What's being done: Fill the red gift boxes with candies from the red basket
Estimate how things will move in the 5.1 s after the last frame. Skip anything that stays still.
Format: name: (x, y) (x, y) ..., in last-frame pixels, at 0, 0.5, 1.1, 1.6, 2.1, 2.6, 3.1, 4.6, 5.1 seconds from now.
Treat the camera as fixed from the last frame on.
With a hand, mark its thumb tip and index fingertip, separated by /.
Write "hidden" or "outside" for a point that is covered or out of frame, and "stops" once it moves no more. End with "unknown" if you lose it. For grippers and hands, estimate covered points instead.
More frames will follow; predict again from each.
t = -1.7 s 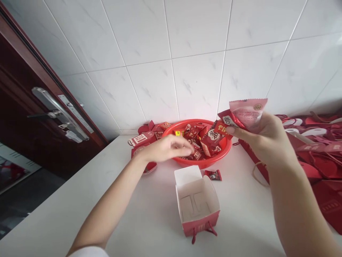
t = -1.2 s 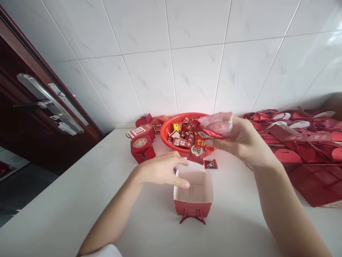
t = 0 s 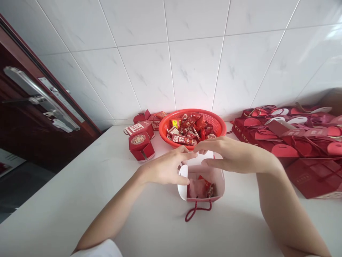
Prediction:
red gift box with cord handle and rectangular label: (201, 183) (203, 188) (206, 195) (209, 193) (213, 186) (216, 188) (226, 191) outside hidden
left hand: (189, 183)/(201, 157) (198, 178)/(199, 159) (204, 210)/(207, 179) (209, 193)/(200, 171) (217, 182)/(207, 171) (219, 182)/(209, 169) (222, 182)/(223, 168) (196, 175)/(200, 167) (190, 165)/(194, 158)
right hand: (204, 164)/(193, 159) (224, 191)/(214, 182) (220, 177)/(220, 160) (216, 200)/(208, 176) (228, 176)/(221, 162) (258, 174)/(251, 164) (211, 190)/(215, 168) unknown

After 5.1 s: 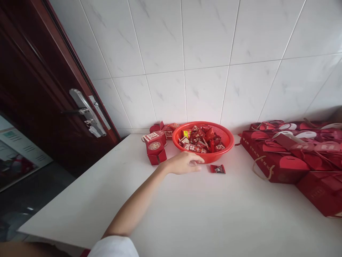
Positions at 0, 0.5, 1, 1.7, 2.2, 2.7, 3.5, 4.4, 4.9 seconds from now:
small dark red wrapped candy: (217, 169) (217, 169) (217, 169) (217, 169) (223, 159) hidden hidden hidden hidden
red gift box with cord handles and round gold emblem: (157, 128) (157, 128) (157, 128) (157, 128) (157, 128) (155, 130) (151, 134) (223, 175) (214, 177)
left hand: (201, 169)/(205, 164) (175, 133)/(177, 131) (179, 126)/(180, 130) (184, 131)/(190, 129) (143, 131)/(146, 129) unknown

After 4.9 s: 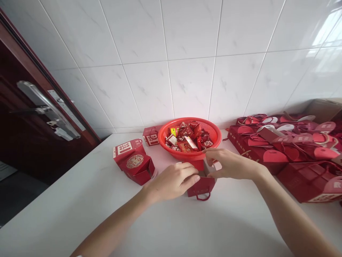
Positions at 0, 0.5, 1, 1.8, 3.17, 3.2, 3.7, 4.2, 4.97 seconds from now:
red gift box with cord handles and round gold emblem: (201, 179) (196, 183) (195, 185) (193, 180) stops
left hand: (197, 174)/(195, 184) (192, 182)/(191, 180) (189, 193)/(182, 171) (182, 153)/(181, 150) (189, 147)/(189, 135) (189, 144)/(188, 133) (183, 126)/(182, 122) (178, 124)/(176, 123) (182, 129)/(183, 135)
right hand: (206, 175)/(211, 170) (203, 199)/(215, 184) (217, 195)/(202, 174) (214, 149)/(209, 143) (200, 127)/(199, 124) stops

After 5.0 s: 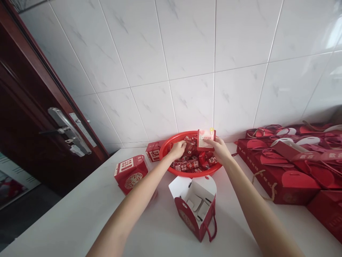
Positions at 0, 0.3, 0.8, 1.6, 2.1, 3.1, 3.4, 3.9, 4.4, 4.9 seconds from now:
left hand: (186, 143)/(186, 150) (185, 136)/(189, 137) (195, 148)/(201, 147) (182, 152)/(188, 143) (187, 172)/(198, 167) (193, 147)/(195, 147) (193, 148)/(194, 148) (195, 166)/(200, 170) (202, 177)/(208, 175) (200, 170)/(207, 170)

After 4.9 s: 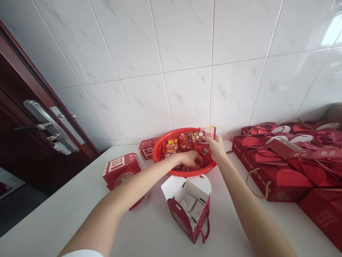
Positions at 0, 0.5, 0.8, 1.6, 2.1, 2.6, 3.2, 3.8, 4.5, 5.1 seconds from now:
bunch of cream and red snack packets: (206, 134) (211, 133) (210, 133) (210, 133) (209, 133) (209, 134) (210, 133) (210, 133) (204, 127) (192, 143)
left hand: (195, 169)/(202, 169) (190, 149)/(191, 143) (187, 134)/(189, 142) (182, 141)/(184, 145) (189, 167)/(198, 169) (191, 169)/(194, 165) (194, 140)/(191, 137) (189, 140)/(194, 136) (187, 176)/(196, 169) (177, 209)/(178, 190)
right hand: (202, 136)/(204, 134) (206, 134)/(207, 132) (206, 135)/(207, 132) (205, 135)/(207, 132) (205, 135)/(207, 132) (205, 135)/(207, 133) (205, 134)/(208, 132) (205, 135)/(207, 132) (199, 130)/(201, 126) (189, 153)/(186, 145)

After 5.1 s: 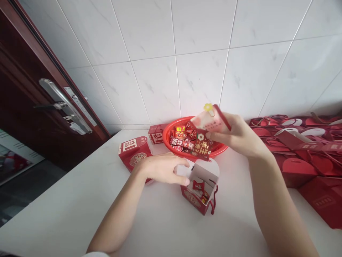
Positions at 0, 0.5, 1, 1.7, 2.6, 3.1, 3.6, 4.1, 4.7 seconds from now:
red gift box with cord handles and round gold emblem: (200, 187) (199, 187) (201, 191) (206, 197) (206, 197) (206, 196) (213, 197) (216, 196) (227, 213)
bunch of cream and red snack packets: (208, 125) (196, 143) (196, 184) (202, 190) hidden hidden hidden hidden hidden
left hand: (189, 183)/(188, 170) (185, 196)/(185, 176) unknown
right hand: (205, 134)/(201, 127) (196, 147)/(192, 141) (198, 175)/(200, 174) (207, 180)/(196, 170) (213, 185)/(216, 166) (214, 191)/(209, 188) (232, 184)/(226, 178) (244, 205)/(241, 188) (242, 197)/(242, 186)

